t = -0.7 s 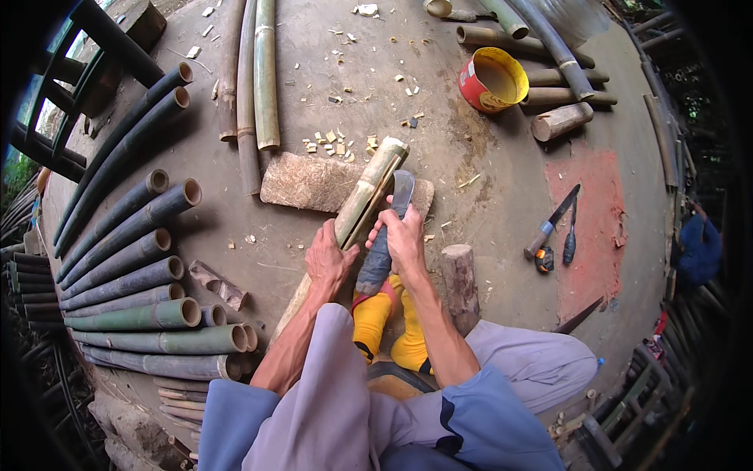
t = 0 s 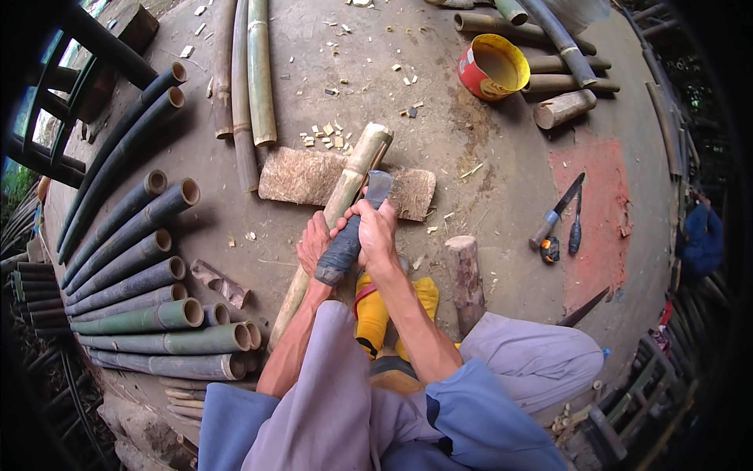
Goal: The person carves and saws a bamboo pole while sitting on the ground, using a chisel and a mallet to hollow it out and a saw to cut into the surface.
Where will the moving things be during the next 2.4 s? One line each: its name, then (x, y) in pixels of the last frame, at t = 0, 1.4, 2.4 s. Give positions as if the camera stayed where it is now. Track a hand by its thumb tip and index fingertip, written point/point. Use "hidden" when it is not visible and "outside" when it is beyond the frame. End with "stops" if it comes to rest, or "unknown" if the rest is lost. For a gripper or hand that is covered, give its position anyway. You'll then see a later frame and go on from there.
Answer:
carving knife with dark wrapped handle: (353, 231) (354, 232) (349, 216)
right hand: (357, 204)/(363, 191) (355, 208)/(362, 203) (355, 186)/(365, 183)

